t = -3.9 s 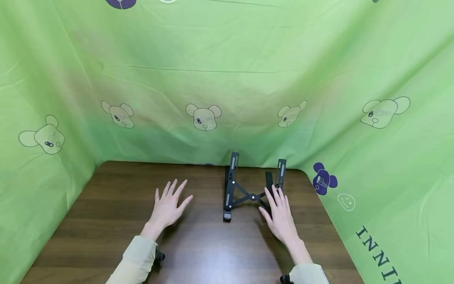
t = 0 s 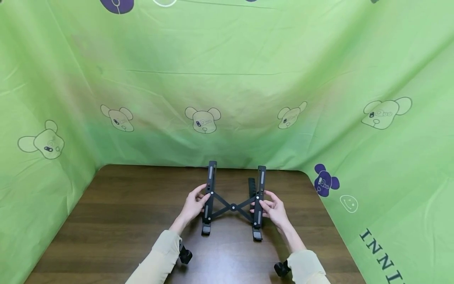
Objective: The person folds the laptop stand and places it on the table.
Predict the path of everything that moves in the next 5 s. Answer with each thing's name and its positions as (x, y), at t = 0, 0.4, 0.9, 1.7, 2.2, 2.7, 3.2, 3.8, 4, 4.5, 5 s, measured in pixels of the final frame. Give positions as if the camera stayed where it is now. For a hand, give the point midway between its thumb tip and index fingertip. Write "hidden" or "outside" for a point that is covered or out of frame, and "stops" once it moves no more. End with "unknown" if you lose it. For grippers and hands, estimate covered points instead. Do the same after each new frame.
black folding laptop stand: (233, 207) (227, 207) (223, 207) (221, 208) (219, 207) (219, 206) (219, 206) (217, 204) stops
left hand: (221, 190) (215, 189) (210, 190) (208, 191) stops
right hand: (273, 196) (266, 195) (261, 194) (260, 194) (259, 194) (257, 194) (256, 194) (254, 194) (253, 194) stops

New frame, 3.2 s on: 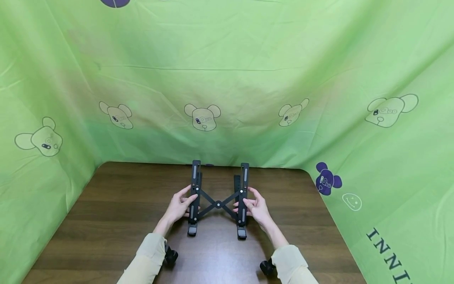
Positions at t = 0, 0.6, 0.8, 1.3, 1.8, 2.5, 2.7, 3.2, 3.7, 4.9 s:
black folding laptop stand: (219, 204) (217, 203) (216, 203) (216, 202) (215, 200) (214, 199) (214, 200) (213, 198) (212, 198) (209, 196)
right hand: (257, 193) (255, 193) (253, 193) (252, 193) (250, 193) (250, 193) (249, 193) (247, 193) (245, 193) (238, 194)

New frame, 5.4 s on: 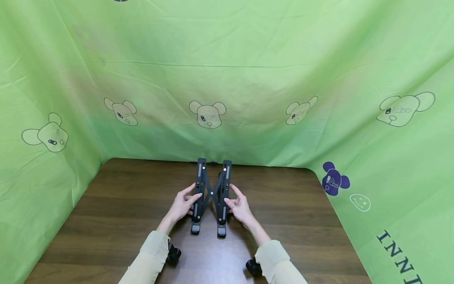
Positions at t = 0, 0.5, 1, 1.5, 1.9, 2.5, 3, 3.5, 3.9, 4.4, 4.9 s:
left hand: (210, 189) (210, 189) (211, 190) (211, 190) (211, 189) (211, 189) (211, 189) (211, 189) (211, 189) (210, 188) (203, 202)
right hand: (239, 192) (235, 191) (233, 192) (230, 191) (227, 191) (224, 191) (223, 191) (224, 192) (224, 192) (223, 192) (231, 185)

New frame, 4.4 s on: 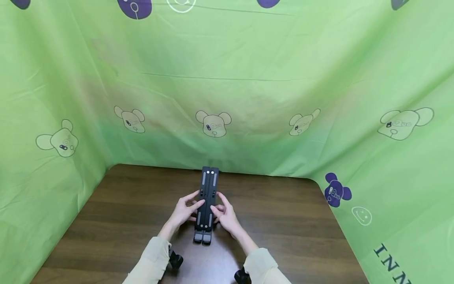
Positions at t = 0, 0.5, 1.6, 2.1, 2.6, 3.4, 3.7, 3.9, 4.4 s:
left hand: (214, 196) (206, 209) (209, 212) (210, 213) (212, 214) (212, 212) (211, 210) stops
right hand: (226, 200) (234, 192) (233, 179) stops

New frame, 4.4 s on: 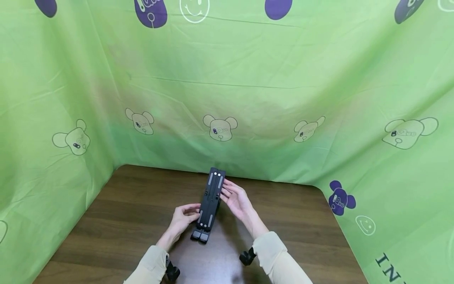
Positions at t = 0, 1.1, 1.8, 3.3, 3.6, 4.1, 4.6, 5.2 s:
left hand: (213, 210) (211, 207) (211, 205) (202, 222) (202, 223) (200, 221) (198, 219) (197, 214)

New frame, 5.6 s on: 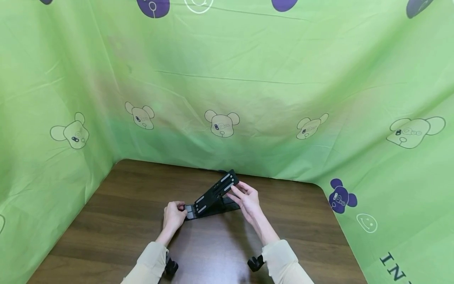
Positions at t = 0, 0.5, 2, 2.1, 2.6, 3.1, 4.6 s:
left hand: (198, 207) (198, 204) (198, 204) (198, 204) (198, 200) (204, 199) (214, 212)
right hand: (243, 185) (243, 186) (246, 186) (246, 186) (243, 188) (238, 194) (240, 218)

